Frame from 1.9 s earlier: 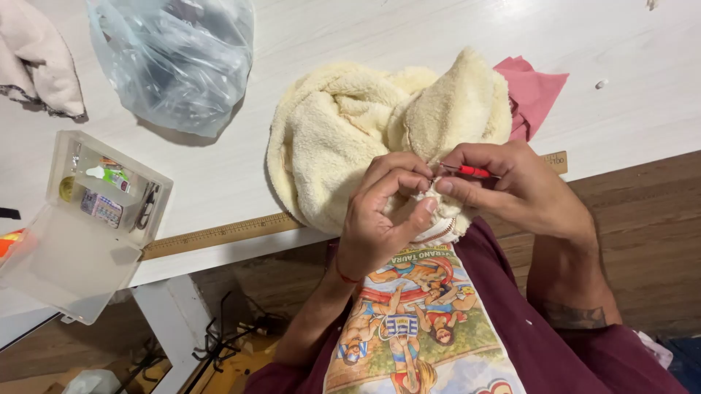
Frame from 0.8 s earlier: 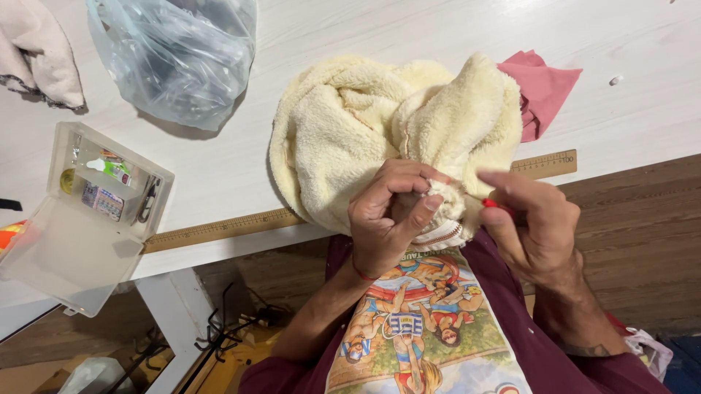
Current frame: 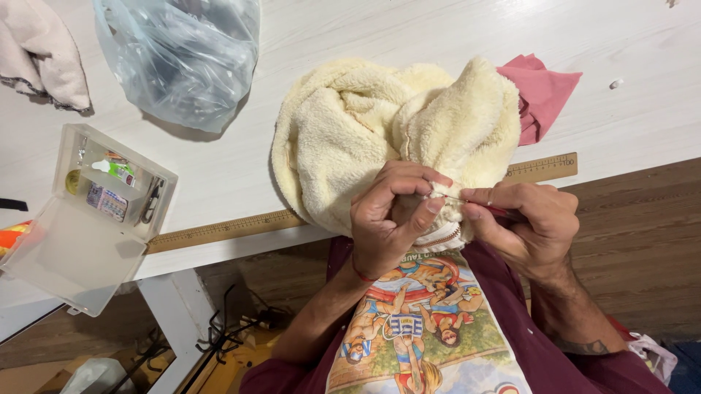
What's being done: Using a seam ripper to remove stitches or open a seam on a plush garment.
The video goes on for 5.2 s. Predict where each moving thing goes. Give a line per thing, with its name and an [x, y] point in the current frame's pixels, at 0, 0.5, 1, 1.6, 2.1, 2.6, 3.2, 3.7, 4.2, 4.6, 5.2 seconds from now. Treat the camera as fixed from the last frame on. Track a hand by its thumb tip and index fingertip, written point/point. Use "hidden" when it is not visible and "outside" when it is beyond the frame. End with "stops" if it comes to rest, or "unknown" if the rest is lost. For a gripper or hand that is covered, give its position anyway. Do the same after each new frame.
red-handled seam ripper: [490, 209] [487, 208] [501, 177] [492, 171] [475, 166] [495, 159] [472, 211] [467, 209] [475, 196] [495, 203] [478, 172]
left hand: [443, 200]/[428, 195] [449, 204]/[436, 198] [446, 204]/[435, 195] [446, 200]/[435, 193] [439, 203]/[434, 192] [438, 192]/[430, 189] [430, 188]/[418, 185] [435, 192]/[425, 187] [441, 191]/[433, 189] [439, 193]/[431, 190] [446, 196]/[426, 185]
right hand: [464, 205]/[479, 195] [465, 205]/[473, 196] [468, 209]/[471, 152] [463, 185]/[466, 176] [455, 182]/[451, 180] [477, 169]/[498, 149] [462, 207]/[485, 210] [459, 207]/[484, 212] [469, 197]/[481, 188] [459, 195]/[464, 179] [453, 180]/[451, 175]

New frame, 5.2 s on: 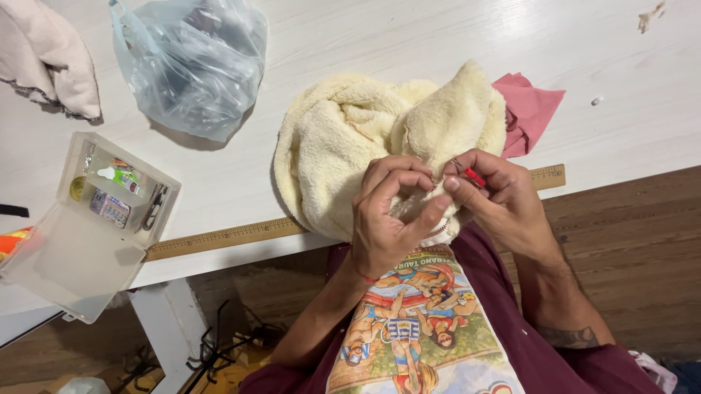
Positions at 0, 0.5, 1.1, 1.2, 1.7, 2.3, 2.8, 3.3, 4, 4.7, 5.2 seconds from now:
red-handled seam ripper: [473, 176] [478, 159] [460, 205] [459, 205] [459, 197] [484, 173] [485, 173] [460, 207] [460, 196] [486, 191] [481, 173]
left hand: [444, 197]/[426, 187] [428, 188]/[421, 187] [431, 188]/[418, 186] [431, 188]/[417, 185] [444, 201]/[440, 196] [441, 198]/[435, 193] [423, 196]/[419, 192] [423, 195]/[419, 189] [447, 207]/[441, 200] [437, 198]/[429, 194] [439, 195]/[427, 190]
right hand: [450, 184]/[448, 179] [477, 168]/[484, 151] [455, 207]/[474, 205] [453, 206]/[472, 202] [454, 197]/[470, 190] [455, 185]/[454, 180] [480, 178]/[494, 169] [451, 209]/[472, 211] [452, 200]/[469, 192] [459, 193]/[461, 181] [451, 182]/[448, 177]

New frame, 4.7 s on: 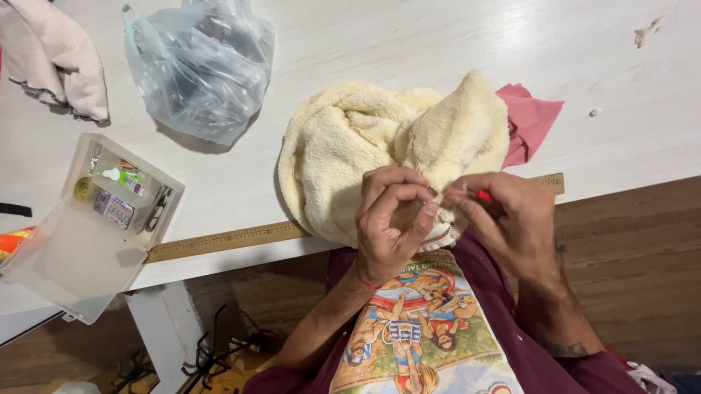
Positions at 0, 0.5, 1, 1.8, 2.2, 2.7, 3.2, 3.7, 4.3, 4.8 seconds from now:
red-handled seam ripper: [482, 196] [477, 179] [476, 217] [455, 208] [453, 204] [499, 186] [481, 187] [466, 178] [488, 179] [472, 178]
left hand: [435, 201]/[427, 198] [437, 199]/[425, 194] [428, 195]/[415, 193] [428, 196]/[415, 194] [435, 198]/[422, 191] [436, 201]/[425, 193] [435, 200]/[425, 194] [434, 203]/[429, 199] [436, 210]/[429, 204] [439, 217]/[430, 210]
right hand: [456, 197]/[458, 186] [448, 188]/[446, 183] [471, 211]/[475, 207] [451, 206]/[456, 194] [447, 205]/[456, 190] [453, 208]/[472, 166] [457, 192]/[459, 190] [447, 189]/[444, 190] [446, 201]/[464, 170] [443, 193]/[459, 178]

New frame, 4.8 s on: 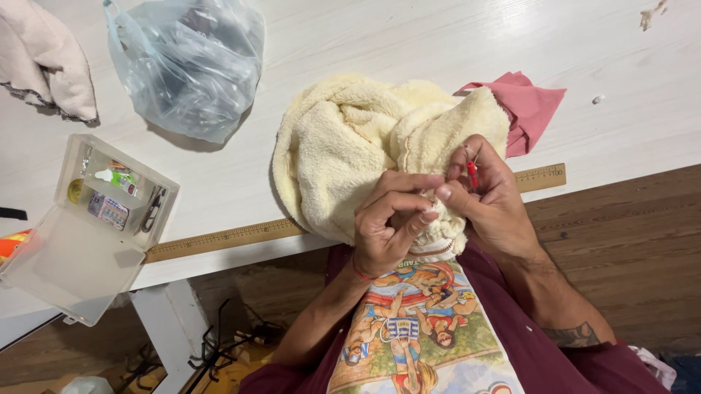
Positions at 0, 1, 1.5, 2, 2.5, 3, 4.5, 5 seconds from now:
red-handled seam ripper: [472, 172] [458, 220] [457, 221] [498, 194] [493, 199] [467, 180] [483, 174] [475, 167]
left hand: [437, 213]/[428, 206] [427, 206]/[415, 202] [439, 213]/[426, 206] [432, 209]/[421, 202] [438, 206]/[428, 200] [435, 205]/[419, 193] [427, 197]/[426, 190] [428, 202]/[427, 194]
right hand: [442, 188]/[458, 172] [453, 217]/[458, 195] [454, 219]/[460, 197] [490, 195]/[489, 183] [456, 201]/[457, 188] [444, 192]/[438, 189] [442, 190]/[443, 177] [439, 179]/[446, 187]

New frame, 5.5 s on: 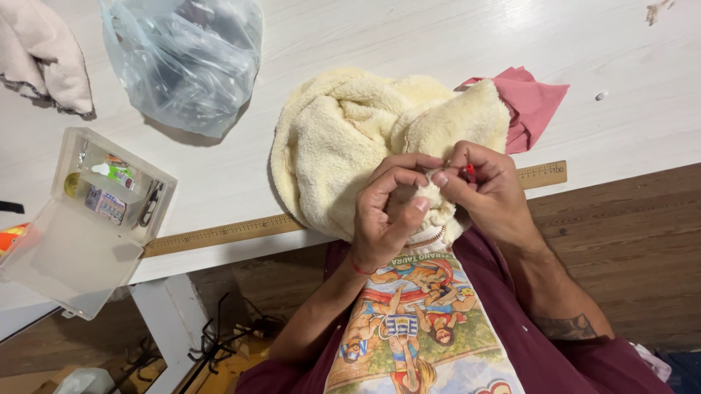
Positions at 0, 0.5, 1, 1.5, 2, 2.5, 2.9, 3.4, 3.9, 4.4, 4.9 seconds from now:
red-handled seam ripper: [469, 171] [472, 172] [471, 170] [461, 169] [462, 210] [462, 210] [459, 209] [456, 205] [452, 199] [506, 182] [479, 177]
left hand: [425, 201]/[426, 190] [427, 199]/[425, 190] [434, 203]/[429, 191] [429, 214]/[416, 209] [426, 203]/[416, 197] [427, 203]/[417, 196] [429, 204]/[417, 197] [433, 204]/[422, 199] [436, 201]/[429, 197] stops
right hand: [437, 178]/[453, 186] [438, 178]/[457, 187] [438, 176]/[456, 182] [444, 178]/[457, 168] [457, 211]/[471, 206] [455, 213]/[478, 212] [454, 213]/[476, 214] [451, 207]/[475, 210] [445, 209]/[462, 204] [457, 215]/[470, 159] [448, 189]/[450, 181]

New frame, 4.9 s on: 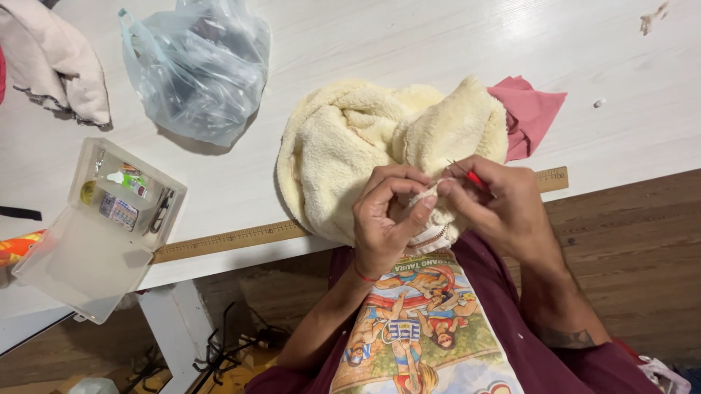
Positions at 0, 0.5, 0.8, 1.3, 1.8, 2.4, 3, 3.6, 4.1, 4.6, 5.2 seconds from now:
red-handled seam ripper: [474, 178] [470, 169] [457, 207] [456, 208] [453, 204] [454, 203] [485, 190] [466, 180] [468, 173] [480, 186] [460, 234]
left hand: [429, 201]/[424, 195] [410, 197]/[407, 194] [414, 196]/[409, 193] [414, 197]/[408, 193] [421, 197]/[415, 195] [429, 198]/[422, 197] [425, 199]/[419, 192] [424, 199]/[417, 191] [426, 195]/[420, 192] [415, 190]/[410, 186] [418, 193]/[416, 188]
right hand: [444, 190]/[446, 182] [446, 166]/[461, 157] [441, 208]/[454, 198] [439, 204]/[453, 199] [436, 203]/[451, 198] [436, 205]/[453, 198] [442, 215]/[453, 162] [441, 187]/[444, 183] [438, 182]/[438, 178] [478, 191]/[495, 183] [450, 240]/[467, 226]

